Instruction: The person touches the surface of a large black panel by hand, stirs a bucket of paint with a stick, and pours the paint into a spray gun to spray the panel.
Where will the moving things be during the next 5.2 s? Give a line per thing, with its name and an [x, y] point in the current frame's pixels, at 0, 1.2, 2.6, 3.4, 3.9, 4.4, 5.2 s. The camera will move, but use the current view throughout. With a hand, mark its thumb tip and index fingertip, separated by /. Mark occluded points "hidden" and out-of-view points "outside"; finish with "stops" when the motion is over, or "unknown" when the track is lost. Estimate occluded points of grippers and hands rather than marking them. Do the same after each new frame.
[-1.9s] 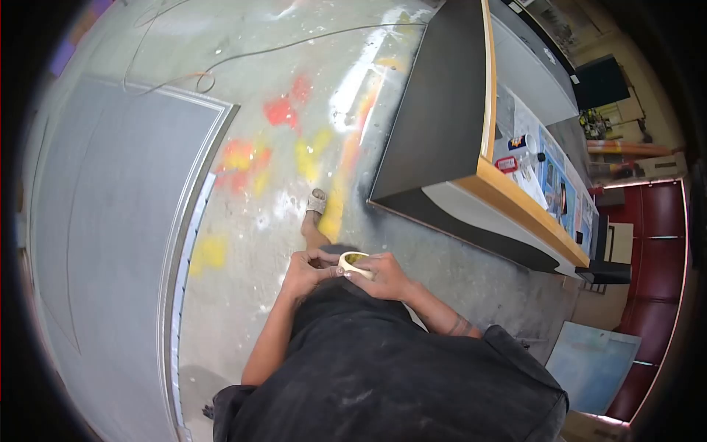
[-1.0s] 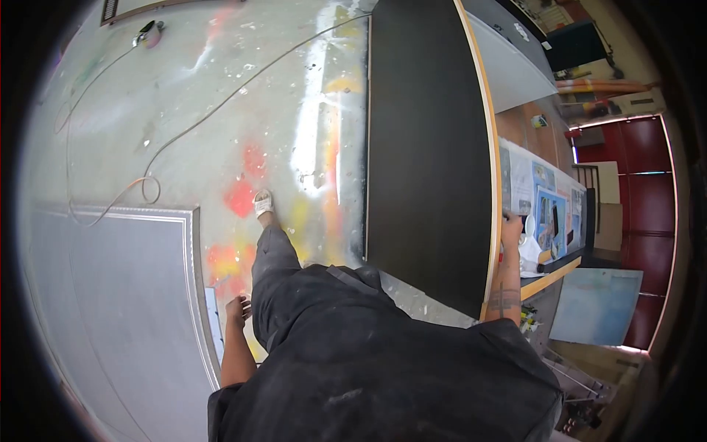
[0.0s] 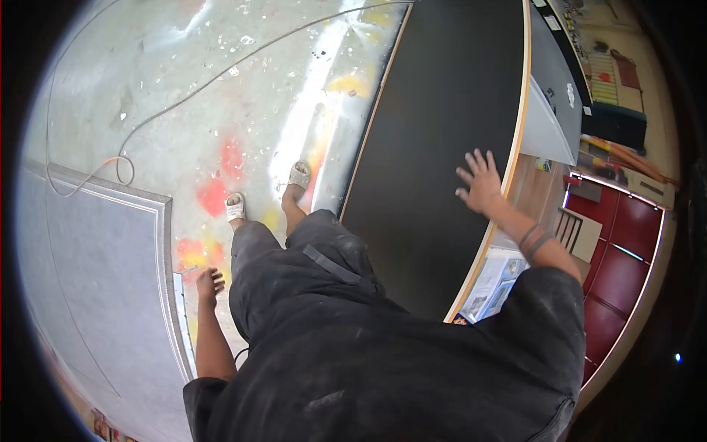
left hand: [209, 268]/[216, 270] [219, 88]/[226, 94] [287, 55]/[291, 63] [293, 1]/[297, 9] [302, 25]/[304, 35] outside/[318, 4] [307, 9]/[309, 17]
right hand: [460, 190]/[460, 169] [464, 128]/[461, 112] outside outside outside outside outside

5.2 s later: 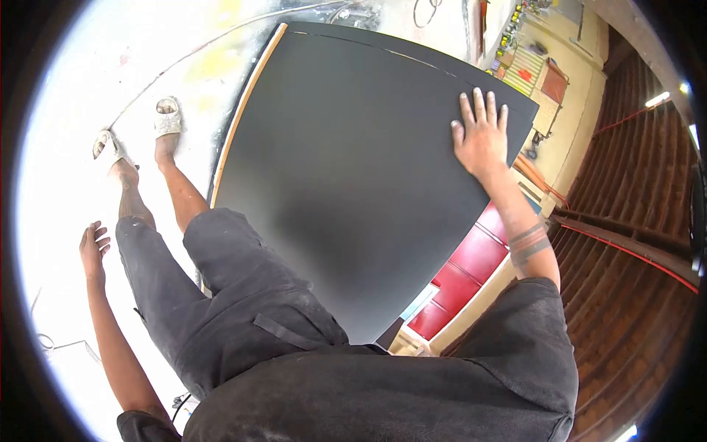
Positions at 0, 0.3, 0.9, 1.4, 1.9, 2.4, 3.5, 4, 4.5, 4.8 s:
left hand: [91, 226]/[100, 224] [93, 223]/[100, 220] [97, 225]/[106, 222] [99, 226]/[107, 224] [99, 218]/[108, 216] [97, 237]/[106, 236] [70, 256]/[77, 252] [103, 294]/[106, 287] [111, 348]/[113, 343] [104, 364]/[104, 354]
right hand: [458, 122]/[466, 95] [432, 156]/[429, 127] [369, 131]/[361, 106] [329, 150]/[318, 130] [361, 109]/[360, 83] [409, 102]/[421, 74] [427, 211]/[437, 187] [329, 306]/[332, 288] [338, 312]/[343, 299] [286, 345]/[285, 333]

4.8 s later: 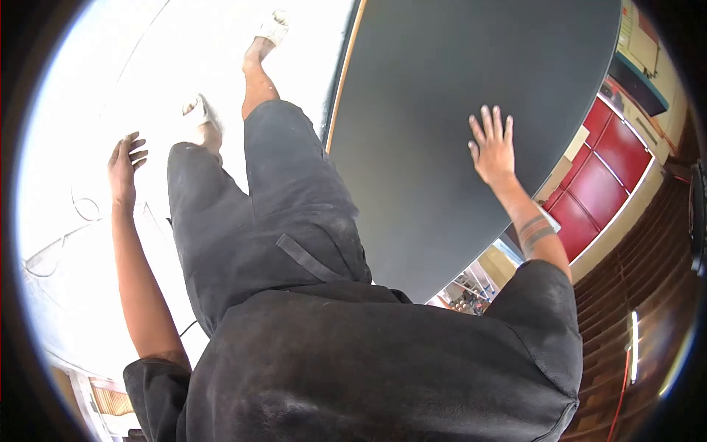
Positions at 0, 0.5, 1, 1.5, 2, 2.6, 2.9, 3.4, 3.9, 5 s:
left hand: [127, 140]/[138, 135] [169, 244]/[173, 242] [227, 231]/[231, 226] [218, 273]/[221, 270] [207, 257]/[212, 250] [146, 267]/[152, 260] [115, 237]/[125, 229] [43, 231]/[53, 230] unknown
right hand: [472, 142]/[474, 117] [461, 199]/[464, 179] [409, 272]/[410, 257] [387, 301]/[384, 287] [407, 238]/[409, 222] [317, 300]/[320, 289] [267, 265]/[267, 257] [160, 109]/[176, 135] unknown

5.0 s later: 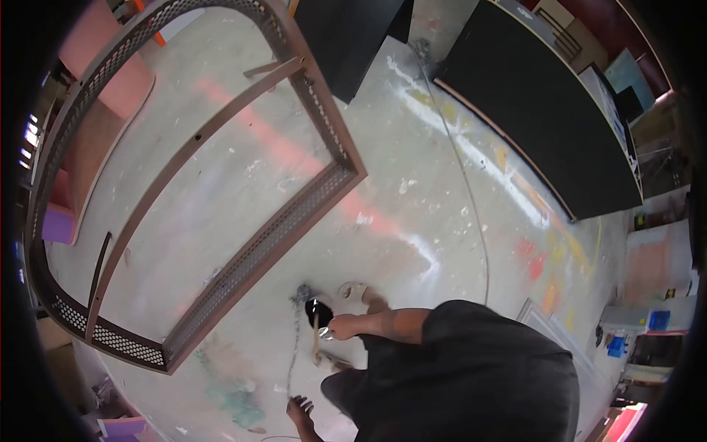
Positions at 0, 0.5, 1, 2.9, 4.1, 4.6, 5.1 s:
metal spray gun with cup: [302, 294] [302, 294] [300, 291] [287, 372] [277, 370] [291, 366] [325, 353]
round metal spray cup lid: hidden [292, 295] hidden [328, 357] [297, 374] [306, 370] [330, 357]
small bucket of black paint: [319, 315] [319, 315] [319, 315] [319, 315] [321, 313] [319, 313] [368, 324]
wooden stirring stick: [316, 337] [316, 337] [316, 336] [316, 338] [317, 334] [315, 336] [351, 345]
long gray air hose: [485, 282] [485, 282] [434, 377] [437, 387] [427, 349] [450, 344] [494, 344]
left hand: [289, 397]/[299, 397] [283, 346]/[289, 350] [299, 303]/[299, 303] [287, 373]/[292, 367] [287, 379]/[282, 365] [292, 369]/[291, 362] [321, 358]/[320, 352]
right hand: [334, 336]/[336, 335] [333, 348]/[327, 337] [319, 341]/[311, 332] [325, 358]/[324, 349] [327, 327]/[318, 320] [324, 330]/[314, 326] [371, 351]/[357, 338]

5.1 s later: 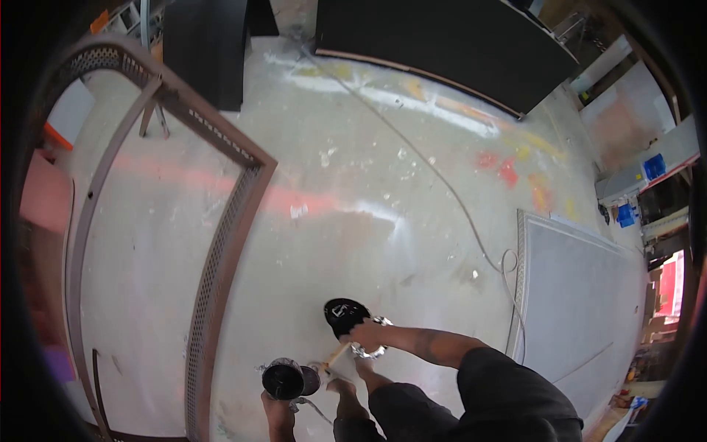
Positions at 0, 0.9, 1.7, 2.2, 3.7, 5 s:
metal spray gun with cup: [282, 379] [395, 180] [432, 175] [437, 185] [445, 193] [406, 109]
round metal spray cup lid: [309, 380] [402, 198] [432, 189] [436, 197] [460, 211] [444, 132]
small bucket of black paint: [348, 320] [501, 177] [496, 148] [499, 163] [480, 268] [556, 217]
wooden stirring stick: [338, 354] [532, 232] [517, 187] [519, 202] [468, 285] [555, 231]
long gray air hose: [508, 262] [530, 198] [511, 169] [510, 173] [546, 205] [574, 200]
left hand: [291, 386]/[288, 379] [390, 196]/[384, 188] [427, 183]/[419, 181] [432, 191]/[422, 191] [451, 196]/[446, 191] [422, 132]/[408, 118]
right hand: [365, 349]/[341, 342] [534, 236]/[504, 218] [534, 158]/[504, 161] [536, 160]/[509, 168] [465, 293]/[463, 283] [459, 123]/[436, 109]

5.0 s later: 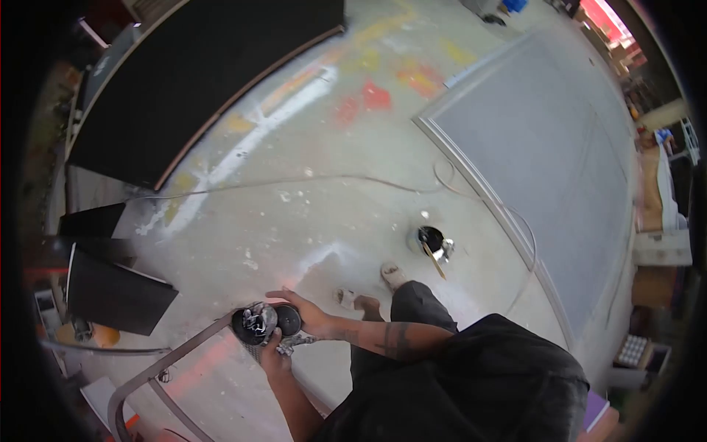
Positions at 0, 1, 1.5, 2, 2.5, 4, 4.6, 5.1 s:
metal spray gun with cup: [257, 325] [186, 285] [161, 271] [147, 276] [149, 274] [53, 233] [69, 182] [80, 199]
round metal spray cup lid: [287, 319] [179, 226] [105, 253] [100, 264] [110, 259] hidden [49, 159] [58, 192]
long gray air hose: [444, 173] [367, 199] [192, 180] [197, 180] [304, 148] [410, 416] [489, 429] [283, 132]
left hand: [280, 333]/[263, 318] [202, 298]/[201, 296] [164, 268]/[161, 258] [148, 277]/[149, 263] [147, 265]/[152, 258] [59, 241]/[68, 257] [76, 197]/[77, 217] [83, 206]/[87, 210]
right hand: [285, 290]/[265, 299] [172, 201]/[161, 204] [110, 269]/[101, 262] [105, 275]/[99, 274] [114, 276]/[109, 272] [333, 350]/[335, 345] [587, 314]/[596, 303] [347, 88]/[357, 80]

